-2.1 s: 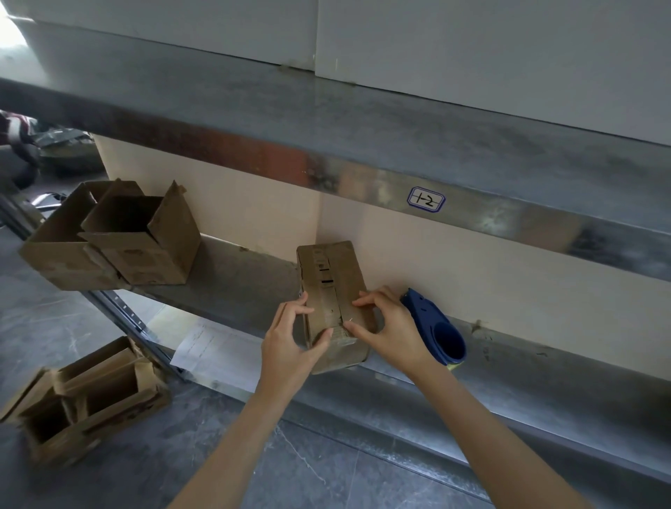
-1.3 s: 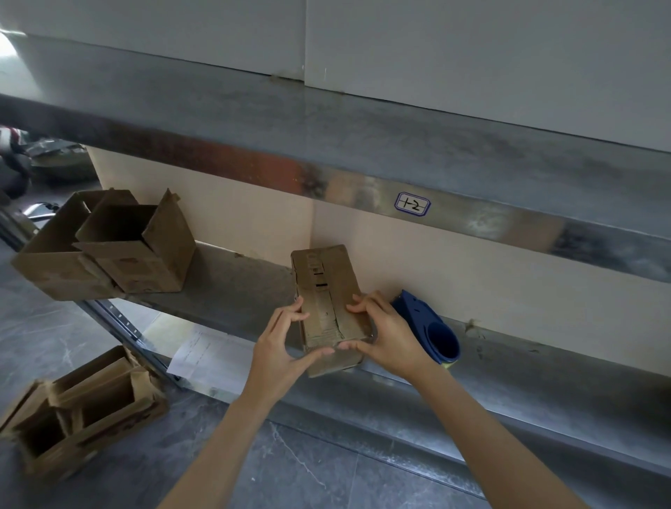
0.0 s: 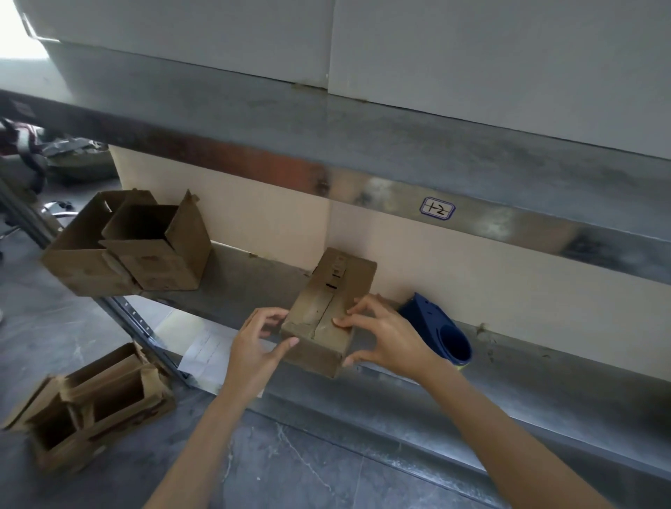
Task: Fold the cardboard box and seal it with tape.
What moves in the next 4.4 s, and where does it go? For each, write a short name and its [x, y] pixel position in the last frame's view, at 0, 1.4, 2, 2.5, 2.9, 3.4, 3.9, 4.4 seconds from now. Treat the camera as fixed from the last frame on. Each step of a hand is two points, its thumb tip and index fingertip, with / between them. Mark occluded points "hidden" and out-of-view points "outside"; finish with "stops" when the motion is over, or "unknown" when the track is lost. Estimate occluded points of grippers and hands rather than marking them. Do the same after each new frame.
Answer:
blue tape dispenser: [438, 331] [438, 331] [438, 331] [438, 331] [438, 331] [438, 331] [425, 334] [424, 335]
left hand: [297, 341]/[289, 315] [315, 323]/[315, 295] [319, 317]/[314, 298] [306, 295]/[300, 280] [323, 299]/[309, 276] [325, 299]/[308, 272] [320, 305]/[300, 279] [318, 313]/[300, 289]
right hand: [343, 362]/[335, 320] [342, 337]/[336, 299] [360, 308]/[356, 284] [362, 344]/[365, 303] [354, 345]/[351, 302] [365, 332]/[371, 281] [417, 343]/[430, 305] [431, 347]/[425, 302]

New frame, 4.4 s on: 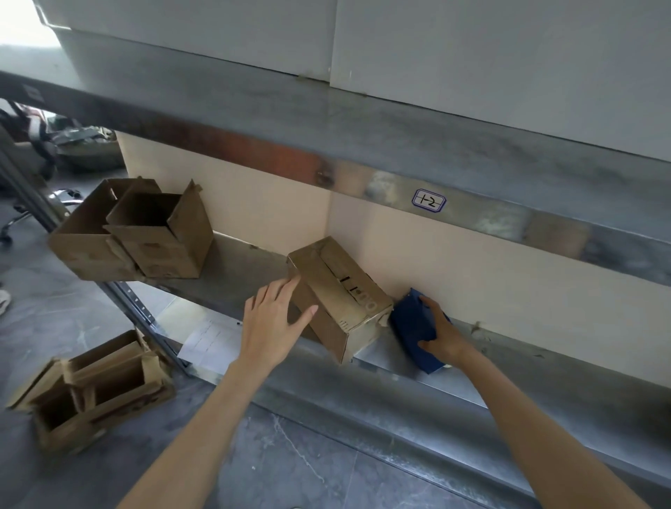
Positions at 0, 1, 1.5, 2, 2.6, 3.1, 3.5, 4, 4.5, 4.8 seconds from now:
blue tape dispenser: [418, 330] [382, 325] [375, 339] [378, 344] [436, 354] [454, 366] [450, 360] [443, 356] stops
left hand: [313, 304]/[297, 279] [333, 296]/[340, 269] [323, 311]/[347, 293] [326, 313]/[343, 309] [312, 316]/[317, 311] [335, 329]/[343, 319] [336, 328]/[344, 314] [333, 327]/[338, 314] [335, 324]/[333, 315] [337, 334]/[332, 312]
right hand: [425, 342]/[421, 298] [372, 341]/[363, 293] [368, 357]/[351, 312] [371, 374]/[353, 318] [427, 365]/[408, 318] [440, 373]/[422, 325] [436, 369]/[419, 322] [431, 367]/[416, 320] stops

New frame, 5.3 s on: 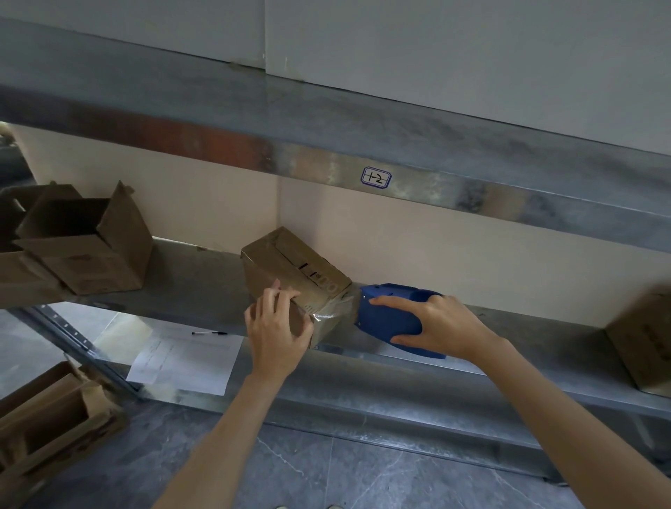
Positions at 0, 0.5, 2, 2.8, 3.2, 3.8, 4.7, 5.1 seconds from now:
closed cardboard box with white label: [297, 283] [292, 294] [310, 306] [285, 290] [274, 277] [281, 274] stops
blue tape dispenser: [401, 318] [385, 323] [396, 324] [362, 305] [367, 301] [362, 306] [376, 300] [376, 300]
left hand: [308, 312]/[298, 298] [305, 330]/[283, 302] [286, 330]/[271, 296] [287, 331]/[272, 294] [289, 329]/[271, 293] [288, 330]/[272, 292] [281, 324]/[271, 286] [283, 315]/[272, 286]
right hand: [394, 336]/[376, 296] [380, 343]/[359, 298] [391, 332]/[368, 294] [346, 314]/[333, 278] [363, 312]/[361, 271] [354, 317]/[359, 272] [307, 320]/[309, 281] [300, 310]/[307, 275]

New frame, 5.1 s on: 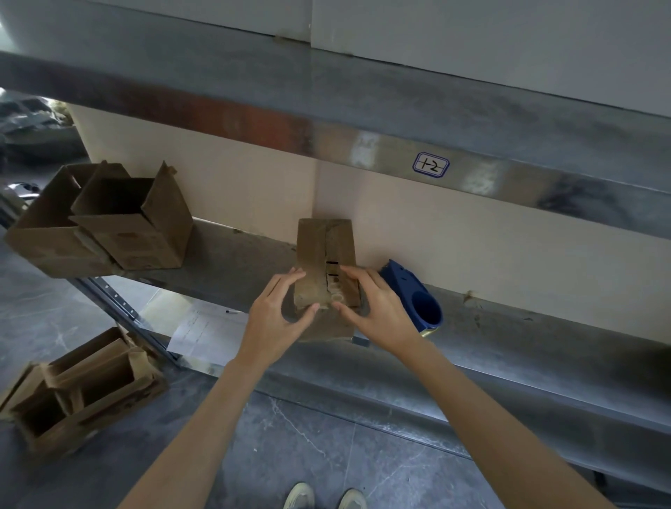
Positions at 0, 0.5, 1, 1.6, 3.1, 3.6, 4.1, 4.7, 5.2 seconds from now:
closed cardboard box with white label: [326, 279] [325, 280] [325, 281] [326, 280] [326, 280] [325, 282] [320, 282] [310, 283] [313, 281]
left hand: [316, 305]/[306, 275] [299, 295]/[304, 273] [295, 299]/[303, 274] [299, 297]/[302, 274] [318, 313]/[304, 275] [317, 315]/[303, 277] [293, 302]/[277, 269] [279, 303]/[254, 251] [283, 298]/[262, 243]
right hand: [334, 302]/[342, 266] [343, 290]/[345, 263] [352, 296]/[345, 271] [363, 294]/[350, 275] [333, 316]/[340, 280] [336, 322]/[340, 282] [318, 317]/[321, 293] [341, 289]/[345, 245] [358, 297]/[361, 257]

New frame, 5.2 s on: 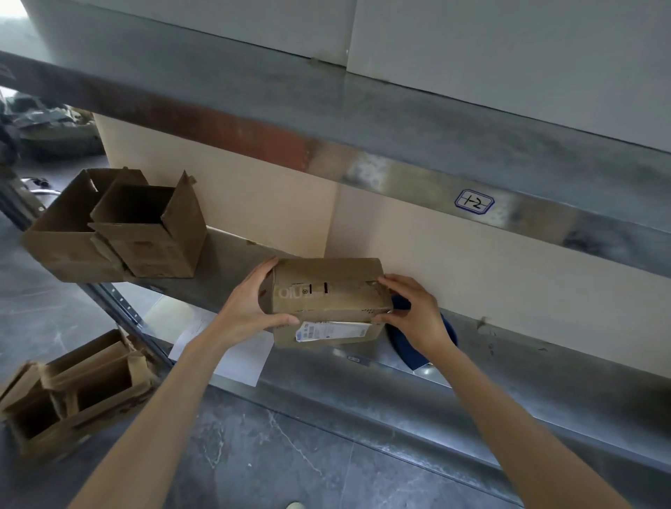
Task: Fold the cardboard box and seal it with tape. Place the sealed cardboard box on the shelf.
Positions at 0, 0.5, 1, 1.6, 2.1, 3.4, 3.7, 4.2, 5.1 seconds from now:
closed cardboard box with white label: [330, 301] [333, 301] [335, 301] [334, 302] [328, 306] [387, 277] [469, 291] [619, 355] [618, 377]
left hand: [300, 319]/[280, 259] [302, 317]/[284, 254] [306, 315]/[286, 248] [322, 280]/[310, 244] [321, 277]/[316, 255] [344, 290]/[331, 224] [432, 300]/[435, 227] [621, 365]/[611, 305] outside/[660, 311]
right hand: [375, 320]/[380, 279] [375, 321]/[382, 280] [367, 289]/[372, 266] [347, 284]/[359, 253] [346, 282]/[344, 262] [394, 307]/[442, 265] [500, 331]/[562, 292] outside outside

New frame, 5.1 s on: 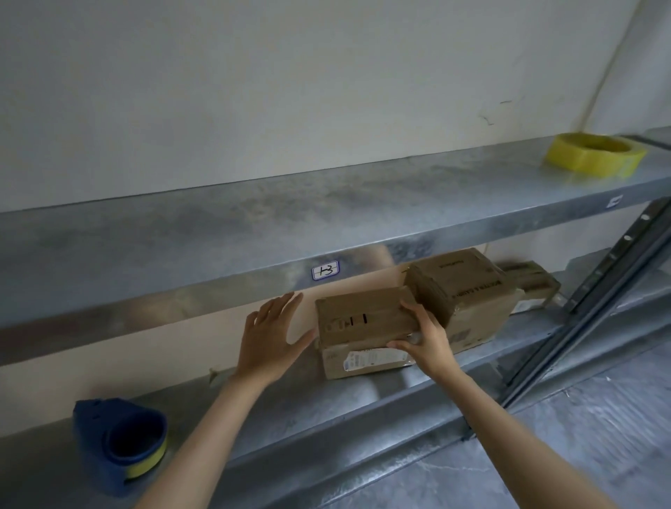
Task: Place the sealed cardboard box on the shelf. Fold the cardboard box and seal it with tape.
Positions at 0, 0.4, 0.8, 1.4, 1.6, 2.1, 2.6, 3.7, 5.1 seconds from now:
left hand: [311, 326]/[297, 292] [323, 314]/[310, 289] [334, 313]/[314, 285] [273, 356]/[233, 322] [209, 391]/[160, 355] outside outside outside outside
right hand: [388, 345]/[401, 305] [393, 335]/[400, 293] [402, 329]/[399, 296] [356, 317]/[359, 280] [300, 332]/[301, 288] [35, 428]/[54, 357] outside outside outside

